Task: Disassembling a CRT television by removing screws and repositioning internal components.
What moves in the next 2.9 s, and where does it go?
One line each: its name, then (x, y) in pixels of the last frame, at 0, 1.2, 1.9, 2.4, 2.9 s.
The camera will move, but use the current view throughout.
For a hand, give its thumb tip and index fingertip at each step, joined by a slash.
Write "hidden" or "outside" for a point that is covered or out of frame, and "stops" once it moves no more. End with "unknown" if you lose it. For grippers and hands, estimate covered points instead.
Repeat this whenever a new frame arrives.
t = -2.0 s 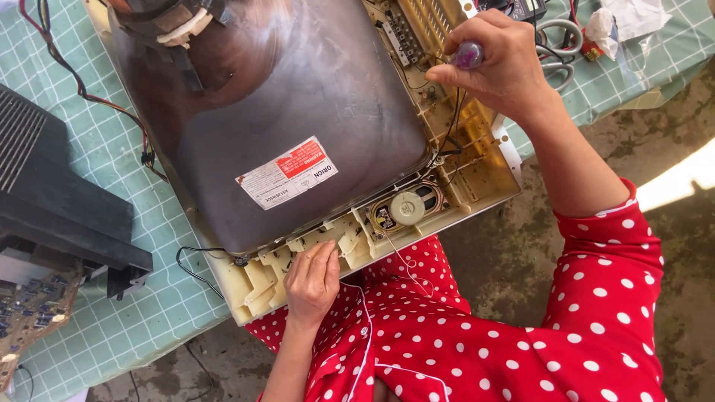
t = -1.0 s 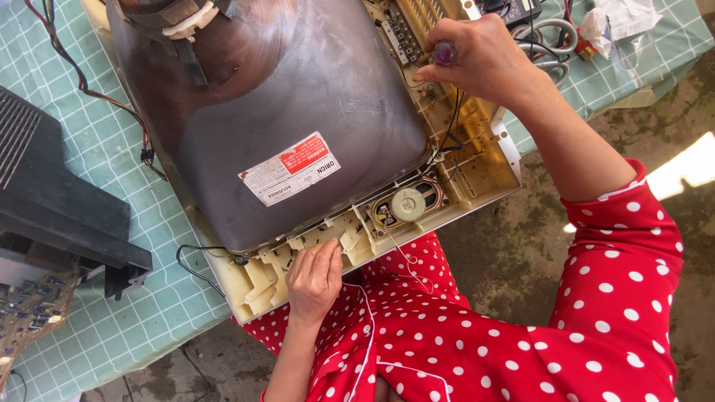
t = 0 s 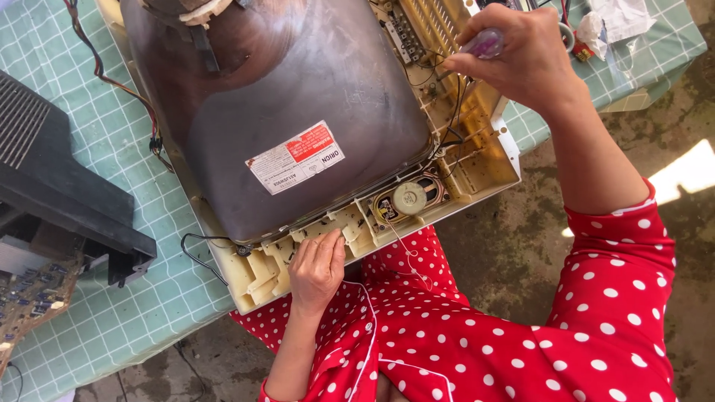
purple-handled screwdriver: (480, 47) (518, 175) (481, 224) (477, 225) (474, 230)
left hand: (340, 238)/(336, 231) (380, 217)/(394, 205) (361, 218)/(377, 212) stops
right hand: (445, 64)/(466, 48) (562, 178)/(546, 139) (641, 249)/(571, 238) (634, 255)/(567, 238) (625, 278)/(560, 255)

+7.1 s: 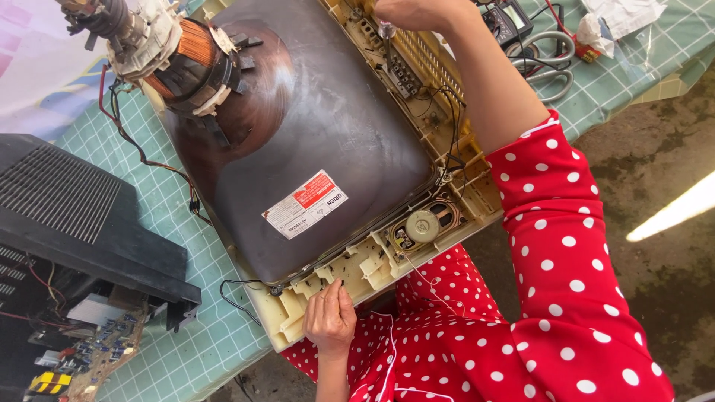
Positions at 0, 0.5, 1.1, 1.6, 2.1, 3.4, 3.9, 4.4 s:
purple-handled screwdriver: (387, 30) (384, 28) (373, 25) (371, 24) (368, 20) (370, 25) stops
left hand: (341, 287)/(338, 281) (371, 240)/(360, 224) outside (363, 17)/(360, 10) (373, 15)/(364, 4) (367, 9)/(358, 5) (363, 18)/(362, 11) unknown
right hand: (395, 16)/(403, 12) (363, 27)/outside (372, 31)/(369, 25) (368, 44)/(360, 24) (375, 37)/(362, 24) (374, 41)/(361, 24) (374, 41)/(369, 29) (371, 42)/(355, 28)

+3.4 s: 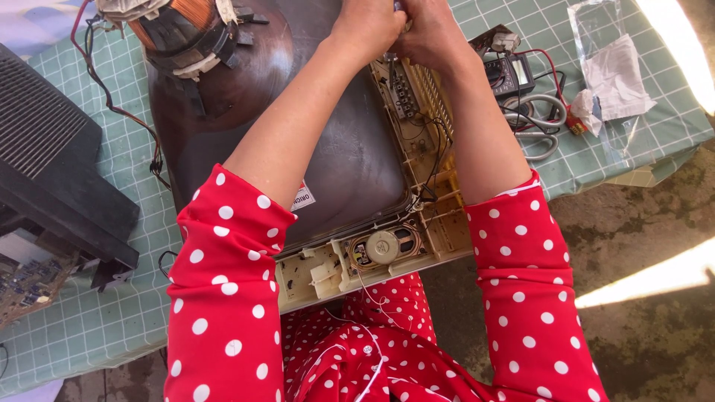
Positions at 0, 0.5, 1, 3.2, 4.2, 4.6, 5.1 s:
right hand: (397, 43)/(389, 23) (397, 43)/(395, 30) (394, 43)/(382, 25) (393, 45)/(390, 24) (385, 54)/(389, 29) stops

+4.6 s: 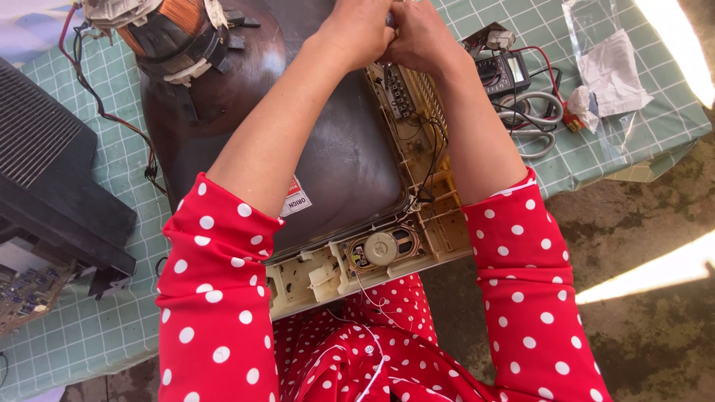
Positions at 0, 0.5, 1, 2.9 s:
right hand: (384, 52)/(386, 33) (379, 52)/(369, 18) (382, 51)/(383, 28) (377, 54)/(378, 37)

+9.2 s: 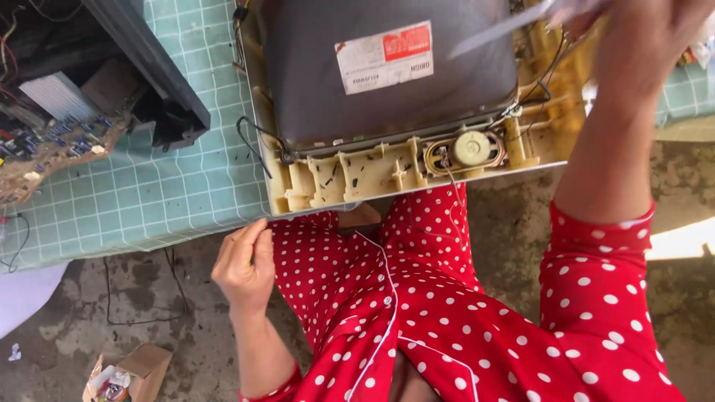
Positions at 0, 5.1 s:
purple-handled screwdriver: (542, 13) (389, 200)

